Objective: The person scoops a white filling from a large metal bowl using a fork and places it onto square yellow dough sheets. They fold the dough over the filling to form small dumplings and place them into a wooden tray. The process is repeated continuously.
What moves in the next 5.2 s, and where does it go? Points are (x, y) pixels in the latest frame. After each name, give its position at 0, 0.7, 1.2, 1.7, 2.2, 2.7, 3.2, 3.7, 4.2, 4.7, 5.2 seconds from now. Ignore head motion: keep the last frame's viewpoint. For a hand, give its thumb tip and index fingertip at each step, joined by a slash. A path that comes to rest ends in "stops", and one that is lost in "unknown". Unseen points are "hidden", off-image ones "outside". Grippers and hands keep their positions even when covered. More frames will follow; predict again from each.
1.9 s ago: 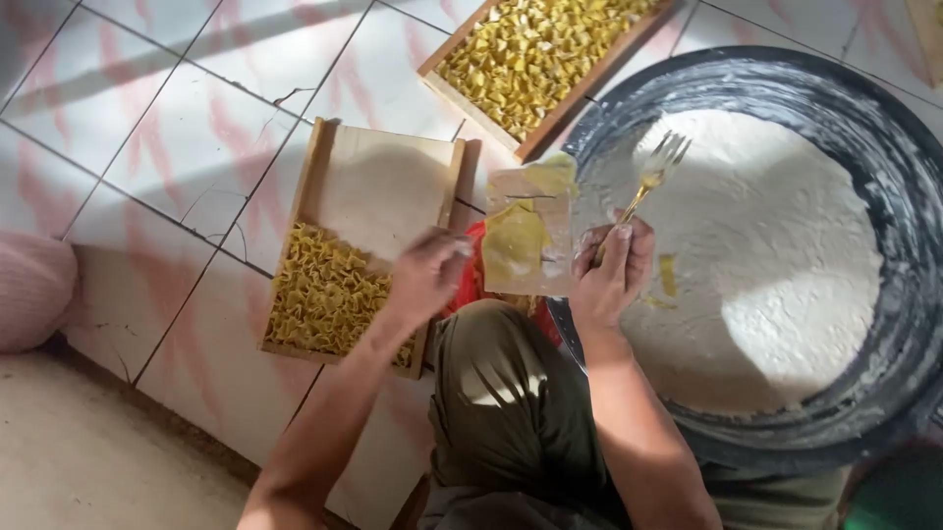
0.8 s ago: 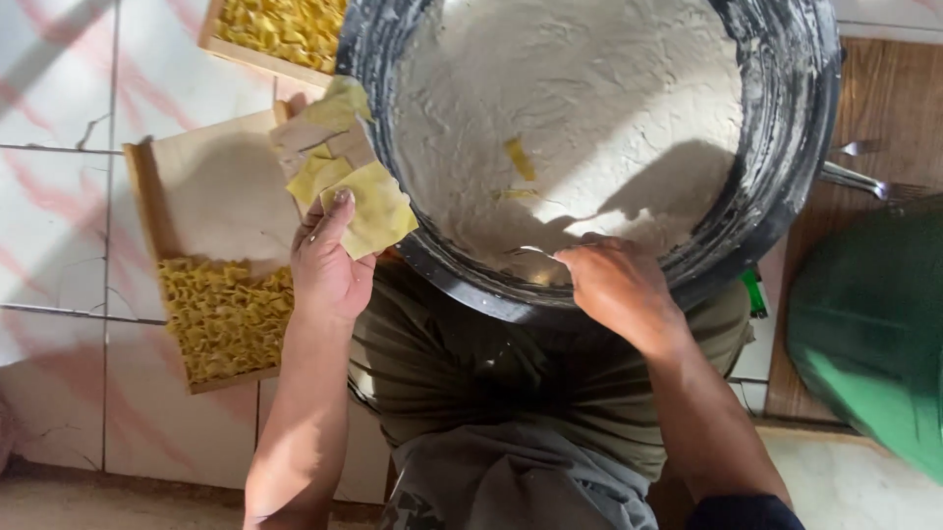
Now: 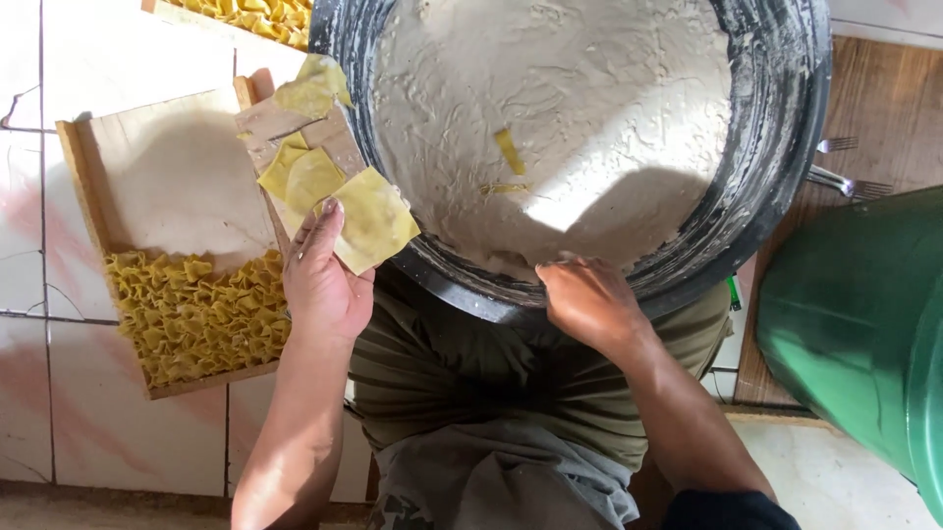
gold-handled metal fork: (533, 268) (503, 232) (570, 207) (571, 206) (530, 237) (470, 185) (382, 179) (303, 162) (297, 164) (355, 127) (482, 92)
square yellow dough sheet: (370, 221) (465, 209) (469, 212) (497, 243) (475, 262) (412, 269) (342, 277) (188, 258) (230, 253) hidden hidden
left hand: (328, 208)/(335, 199) (422, 192)/(444, 187) (434, 191)/(453, 196) (477, 282)/(476, 244) (458, 262)/(455, 266) (372, 285)/(382, 247) (304, 293)/(304, 283) (193, 253)/(196, 246) (235, 249)/(234, 251) (225, 259)/(222, 262) (345, 205)/(340, 198)
right hand: (559, 284)/(548, 296) (523, 274)/(517, 246) (540, 247)/(551, 213) (535, 238)/(538, 220) (476, 259)/(485, 247) (436, 254)/(449, 222) (374, 243)/(378, 206) (319, 184)/(313, 169) (307, 187)/(305, 173) (356, 158)/(345, 144) (475, 138)/(461, 131)

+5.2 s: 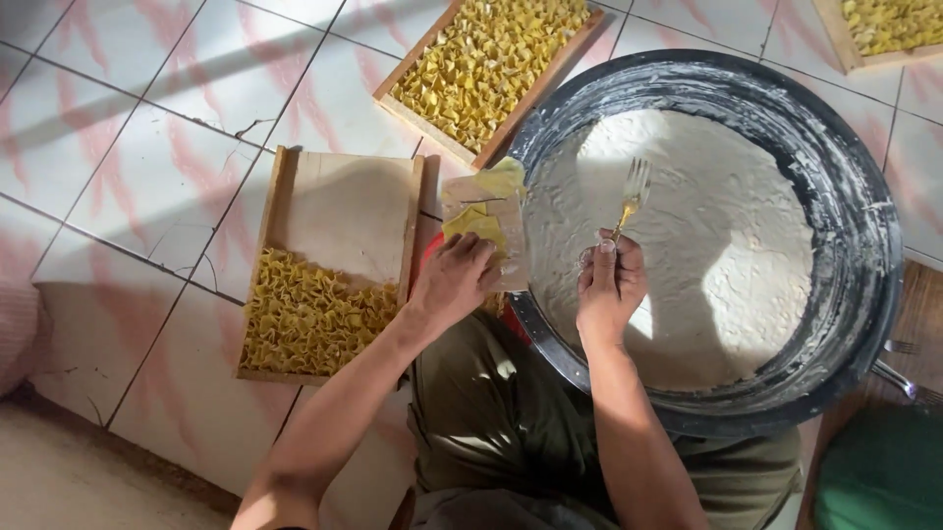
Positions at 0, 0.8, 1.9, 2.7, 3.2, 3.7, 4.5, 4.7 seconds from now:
gold-handled metal fork: (626, 215) (619, 315) (618, 345) (615, 355) (615, 325) (619, 311) (607, 357) (606, 349)
square yellow dough sheet: (476, 231) (504, 243) (551, 259) (517, 263) (530, 279) (570, 269) (545, 270) (536, 263)
left hand: (490, 264)/(489, 258) (504, 246)/(515, 244) (571, 262)/(563, 256) (503, 232)/(518, 230) (515, 257)/(523, 257) (546, 241)/(556, 244) (541, 245)/(543, 243) (532, 241)/(532, 237)
right hand: (610, 245)/(601, 237) (635, 329)/(619, 322) (642, 362)/(629, 369) (641, 376)/(620, 384) (646, 359)/(634, 336) (638, 350)/(633, 326) (620, 361)/(608, 363) (628, 358)/(607, 346)

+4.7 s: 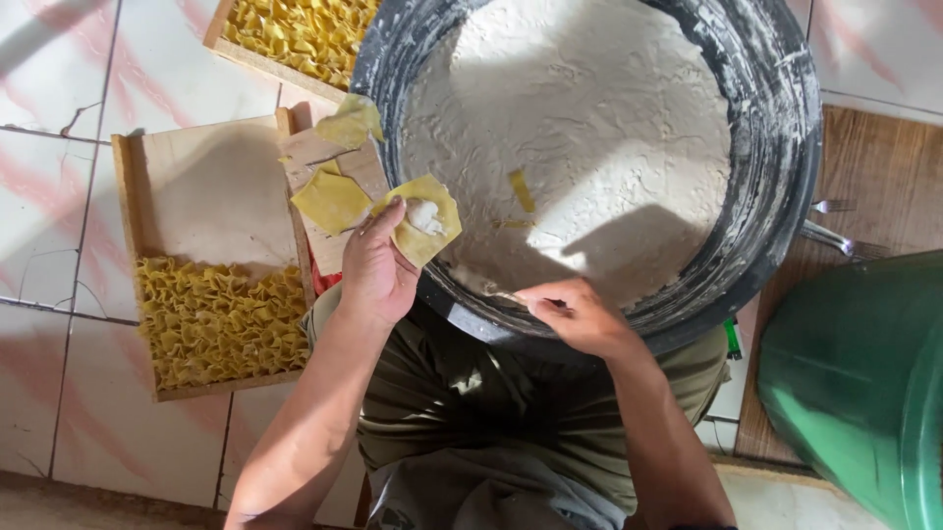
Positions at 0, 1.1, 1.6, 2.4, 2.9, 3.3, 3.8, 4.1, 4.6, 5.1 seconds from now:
gold-handled metal fork: (513, 297) (545, 241) (579, 245) (562, 262) (504, 208) (401, 205) (384, 213) (377, 215) (387, 209) (380, 201)
square yellow dough sheet: (421, 219) (480, 272) (506, 264) (491, 283) (434, 298) (342, 291) (233, 255) (254, 272) (219, 281) hidden
left hand: (397, 201)/(403, 193) (471, 247)/(482, 245) (494, 279)/(482, 271) (476, 288)/(473, 289) (382, 319)/(388, 311) (345, 305)/(345, 314) (243, 253)/(240, 255) (266, 270)/(265, 276) (224, 286)/(229, 269) (264, 278)/(266, 270)
right hand: (535, 302)/(514, 293) (510, 271)/(513, 259) (537, 262)/(531, 249) (502, 278)/(518, 255) (474, 267)/(488, 229) (407, 248)/(407, 220) (388, 230)/(391, 213) (386, 233)/(381, 213) (393, 227)/(388, 206) (392, 225)/(385, 206)

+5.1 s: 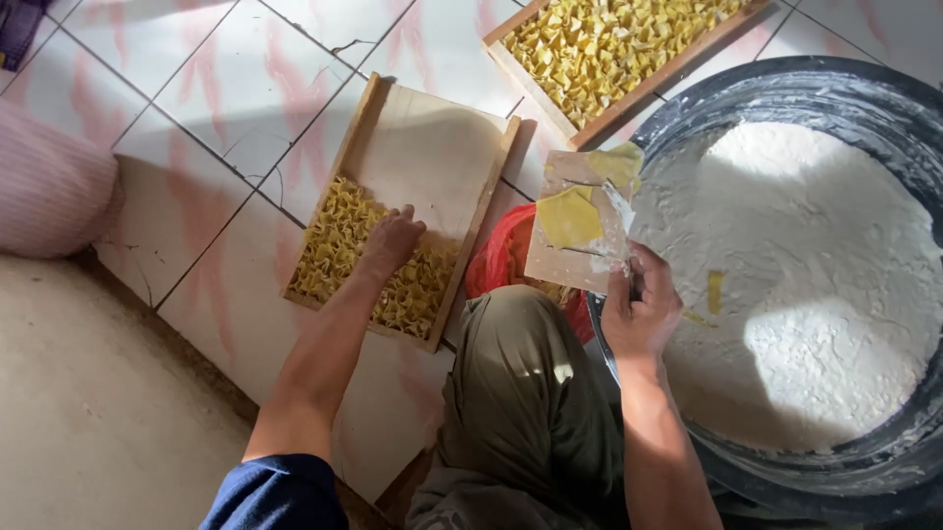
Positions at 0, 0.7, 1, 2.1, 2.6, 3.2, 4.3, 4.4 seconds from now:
gold-handled metal fork: (628, 240) (621, 239) (624, 240) (624, 242) (682, 256) (725, 254) (749, 286) (747, 288)
square yellow dough sheet: (569, 216) (569, 216) (569, 216) (569, 216) (579, 220) (640, 282) (675, 314) (677, 317)
left hand: (411, 241)/(417, 235) (413, 243)/(414, 243) (400, 238)/(411, 219) (407, 351)/(389, 349) (569, 235)/(569, 227) (652, 264)/(658, 271) (686, 315)/(688, 302) (691, 322)/(698, 310)
right hand: (624, 265)/(631, 246) (621, 263)/(628, 245) (621, 265)/(629, 246) (626, 268)/(637, 245) (672, 268)/(677, 249) (684, 294)/(694, 261) (721, 320)/(714, 323) (721, 321)/(714, 324)

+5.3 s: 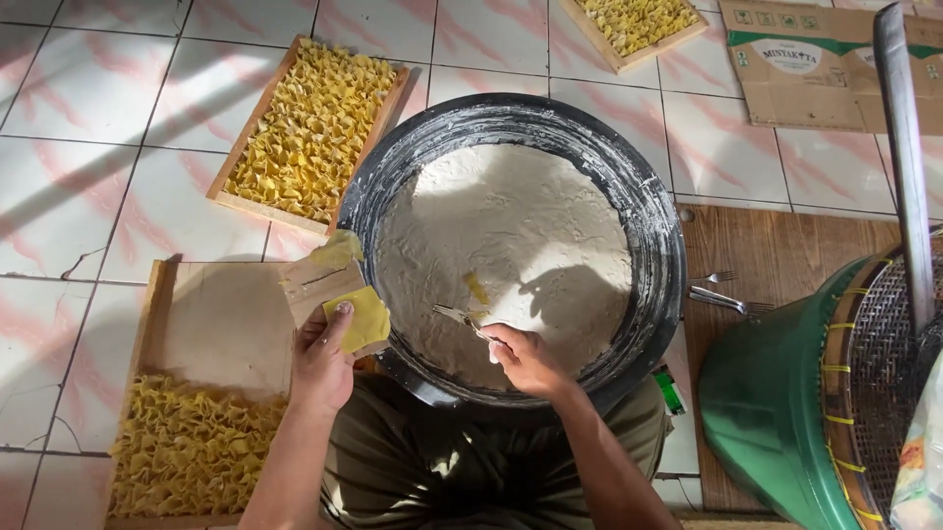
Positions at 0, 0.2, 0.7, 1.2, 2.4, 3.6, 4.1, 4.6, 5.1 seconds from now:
gold-handled metal fork: (473, 325) (477, 324) (479, 348) (475, 361) (476, 360) (515, 312) (468, 332) (502, 331) (494, 346)
square yellow dough sheet: (358, 318) (359, 318) (353, 319) (376, 315) (363, 329) (344, 330) (353, 333) (373, 327) (405, 298)
left hand: (346, 302)/(353, 303) (344, 299)/(350, 304) (342, 305)/(344, 309) (360, 302)/(365, 301) (347, 316)/(352, 315) (329, 319)/(334, 316) (352, 352)/(350, 322) (364, 312)/(367, 314) (393, 286)/(403, 286)
right hand: (497, 348)/(480, 336) (500, 347)/(480, 330) (498, 357)/(479, 354) (505, 375)/(470, 361) (479, 361)/(478, 363) (544, 327)/(552, 338) (510, 316)/(523, 329) (504, 349)/(515, 358) (489, 375)/(499, 386)

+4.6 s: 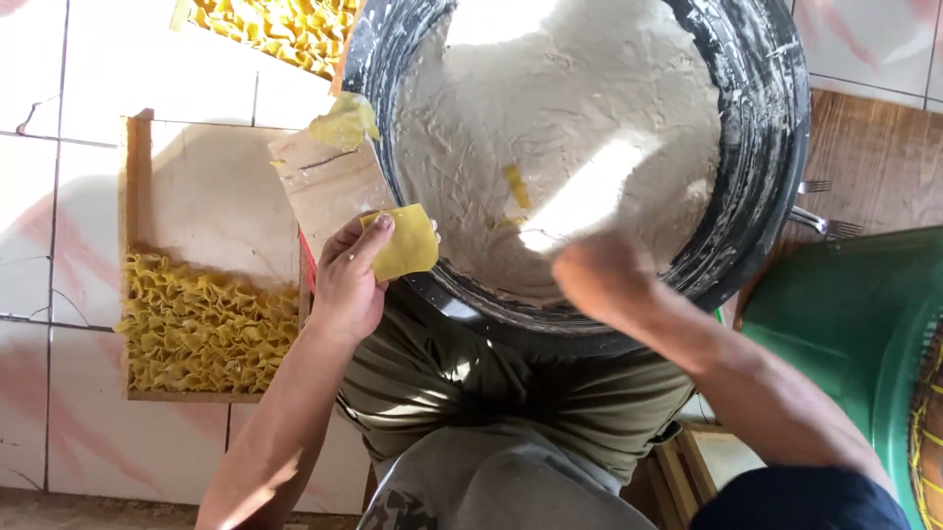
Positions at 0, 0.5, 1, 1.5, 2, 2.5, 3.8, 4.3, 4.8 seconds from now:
gold-handled metal fork: (551, 247) (540, 265) (560, 258) (578, 249) (565, 265) (568, 267) (564, 266) (585, 269) (569, 304)
square yellow dough sheet: (401, 241) (440, 203) (431, 209) stops
left hand: (389, 220)/(392, 221) (424, 186)/(436, 186) (406, 197)/(417, 189) (404, 194)/(417, 186) (401, 192)/(415, 185) (421, 221)/(421, 199) (403, 198)/(416, 196) (408, 193)/(423, 182) (411, 195)/(426, 182)
right hand: (551, 268)/(562, 279) (532, 298)/(541, 309) (549, 304)/(559, 316) (603, 256)/(596, 268) (570, 259)/(574, 257) (571, 266)/(564, 258) (584, 287)/(604, 285) (627, 283)/(605, 272) (604, 317)/(587, 320)

